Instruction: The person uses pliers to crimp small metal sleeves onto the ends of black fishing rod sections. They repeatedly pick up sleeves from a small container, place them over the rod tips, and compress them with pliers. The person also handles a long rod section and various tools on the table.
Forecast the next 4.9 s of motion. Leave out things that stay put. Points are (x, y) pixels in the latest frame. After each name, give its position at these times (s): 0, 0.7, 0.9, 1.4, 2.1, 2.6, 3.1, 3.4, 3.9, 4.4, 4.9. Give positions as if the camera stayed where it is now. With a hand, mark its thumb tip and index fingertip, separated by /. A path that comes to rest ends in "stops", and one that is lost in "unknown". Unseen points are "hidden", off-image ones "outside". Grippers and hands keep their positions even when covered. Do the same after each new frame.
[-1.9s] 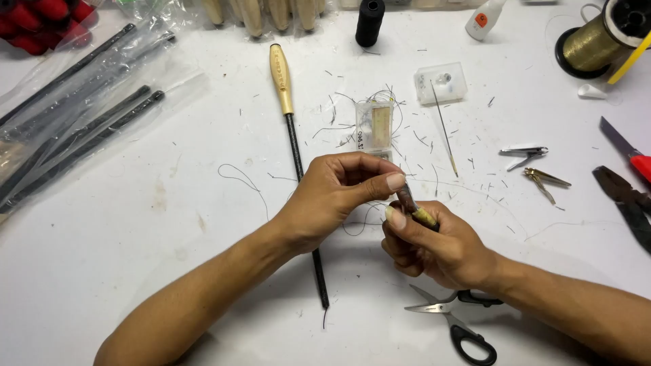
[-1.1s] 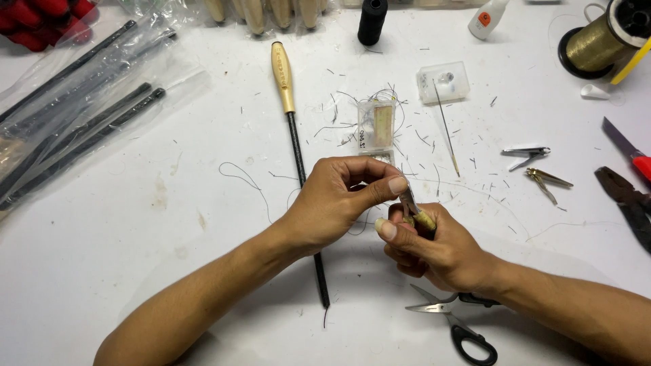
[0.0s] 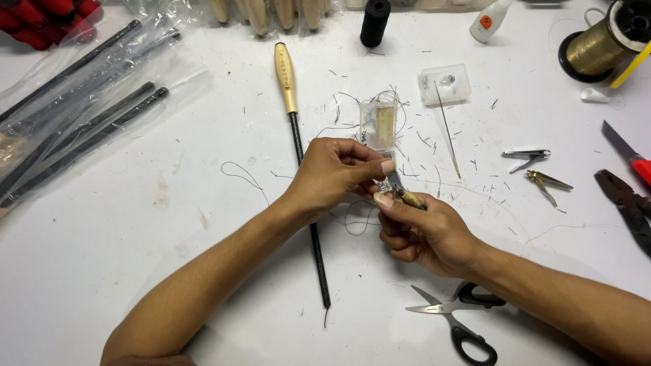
small yellow-handled pliers: (404, 194) (403, 194) (412, 189) (420, 185) (434, 173) (438, 171) stops
tiny metal sleeve: (392, 170) (389, 163) (381, 150) hidden hidden hidden hidden hidden hidden hidden hidden
left hand: (391, 166)/(383, 164) (391, 154)/(392, 154) (378, 151)/(378, 148) (330, 159)/(336, 158) (341, 161)/(354, 143) (365, 165)/(384, 137) (365, 164)/(378, 137) (363, 164)/(383, 140) (378, 171)/(394, 144) (381, 165)/(395, 145) (379, 173)/(394, 151)
right hand: (379, 199)/(390, 216) (383, 202)/(390, 216) (389, 196)/(393, 210) (398, 194)/(396, 206) (412, 180)/(409, 192) (414, 176)/(413, 192) (411, 177)/(408, 192) (412, 175)/(410, 191) stops

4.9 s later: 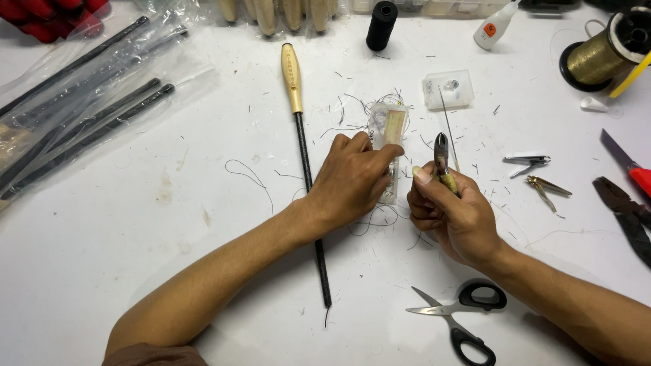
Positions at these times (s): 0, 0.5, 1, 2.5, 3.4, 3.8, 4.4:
small yellow-handled pliers: (442, 171) (445, 170) (445, 171) (432, 175) (430, 178) (435, 174) (439, 169)
tiny metal sleeve: hidden hidden hidden (393, 178) (394, 191) (399, 185) (403, 175)
left hand: (382, 174)/(399, 153) (381, 165)/(398, 152) (381, 180)/(400, 168) (396, 165)/(403, 145) (392, 189)/(403, 158) (398, 182)/(409, 156) (400, 173)/(411, 151)
right hand: (419, 174)/(417, 191) (421, 174)/(419, 189) (421, 172)/(418, 191) (399, 182)/(391, 184) (404, 193)/(395, 200) (407, 189)/(396, 194) (407, 182)/(397, 185)

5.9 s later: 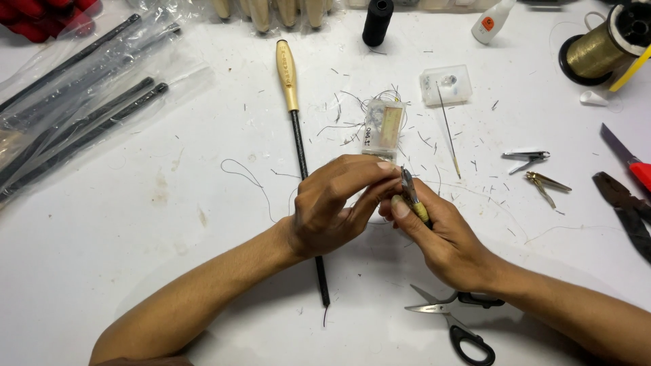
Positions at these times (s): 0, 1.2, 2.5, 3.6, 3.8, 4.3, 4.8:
tiny metal sleeve: (402, 170) (405, 173) (403, 172) (406, 175) (406, 176) (408, 172) (403, 185)
left hand: (396, 180)/(391, 169) (399, 186)/(390, 174) (395, 184)/(386, 169) (400, 191)/(385, 173) (398, 192)/(384, 172) (405, 181)/(396, 155) (408, 180)/(406, 174)
right hand: (397, 203)/(371, 204) (402, 206)/(384, 217) (405, 202)/(386, 215) (402, 201)/(388, 222) (401, 200)/(389, 223) (396, 207)/(412, 233) (381, 220)/(398, 240)

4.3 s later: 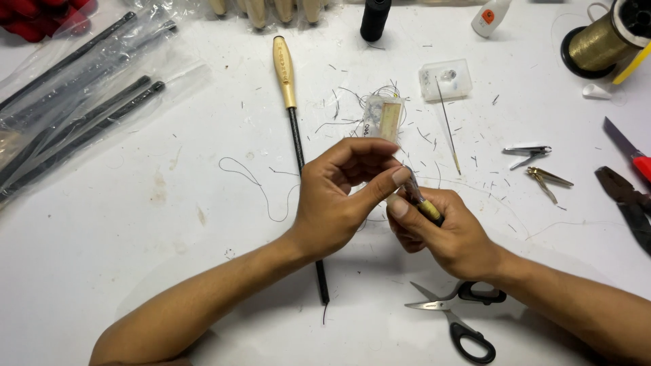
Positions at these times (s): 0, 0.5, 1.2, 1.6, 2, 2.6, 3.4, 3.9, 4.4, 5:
small yellow-handled pliers: (421, 201) (411, 207) (401, 194) (398, 190) (398, 191) (430, 182) (429, 181) (437, 175) (436, 174) (444, 167)
tiny metal sleeve: (406, 168) (401, 181) (390, 169) (388, 166) (385, 162) hidden hidden hidden hidden hidden
left hand: (403, 177)/(394, 151) (406, 176)/(404, 170) (395, 163)/(390, 163) (390, 160)/(382, 159) (384, 156)/(384, 153) (328, 152)/(335, 149) (325, 159)/(329, 157) (374, 167)/(391, 154) (374, 157)/(393, 144) (386, 158)/(399, 139)
right hand: (394, 203)/(411, 229) (379, 217)/(397, 237) (374, 197)/(389, 218) (374, 192)/(386, 211) (379, 199)/(386, 216) (403, 190)/(399, 203) (403, 187)/(397, 201) (410, 177)/(406, 195) (409, 178)/(403, 192) (416, 167)/(406, 178)

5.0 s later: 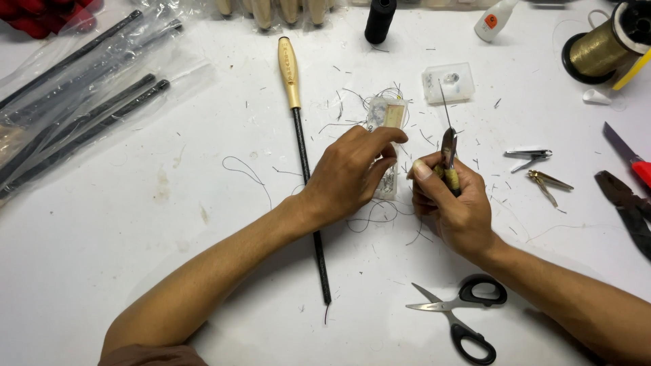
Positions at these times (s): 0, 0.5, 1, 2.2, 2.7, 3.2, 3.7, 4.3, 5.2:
small yellow-handled pliers: (448, 169) (434, 171) (432, 171) (416, 204) (415, 204) (425, 204) stops
tiny metal sleeve: hidden (398, 163) (393, 168) (408, 172) stops
left hand: (390, 159)/(404, 140) (397, 160)/(400, 140) (392, 154)/(394, 139) (397, 179)/(393, 156) (394, 181)/(392, 159) (398, 184)/(392, 161) (398, 182)/(391, 165) stops
right hand: (420, 168)/(410, 179) (398, 177)/(392, 176) (399, 177)/(391, 179) (396, 200)/(372, 207) (396, 201)/(374, 209) (405, 197)/(393, 222) (402, 198)/(391, 223) (400, 200)/(382, 214) (402, 197)/(391, 224)

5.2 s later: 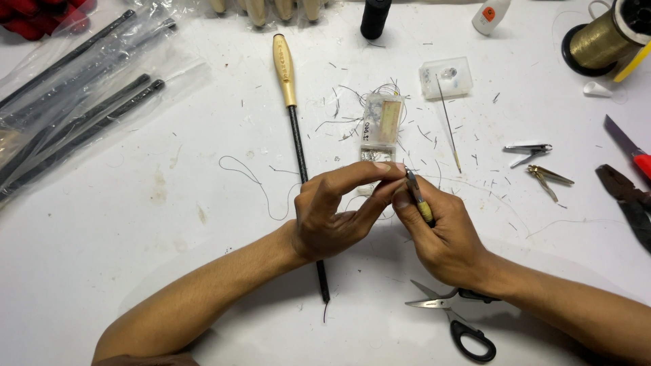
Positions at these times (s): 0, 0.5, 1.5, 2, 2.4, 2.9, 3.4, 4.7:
left hand: (397, 181)/(385, 165) (396, 182)/(384, 167) (399, 190)/(382, 170) (396, 189)/(381, 169) (397, 186)/(384, 169) (395, 186)/(382, 167) (403, 190)/(380, 162) (398, 164)/(395, 158)
right hand: (400, 195)/(389, 222) (400, 196)/(391, 223) (402, 193)/(390, 218) (406, 201)/(397, 227) (406, 201)/(394, 226) (407, 199)/(400, 227) (404, 194)/(402, 227) (379, 212)/(403, 231)

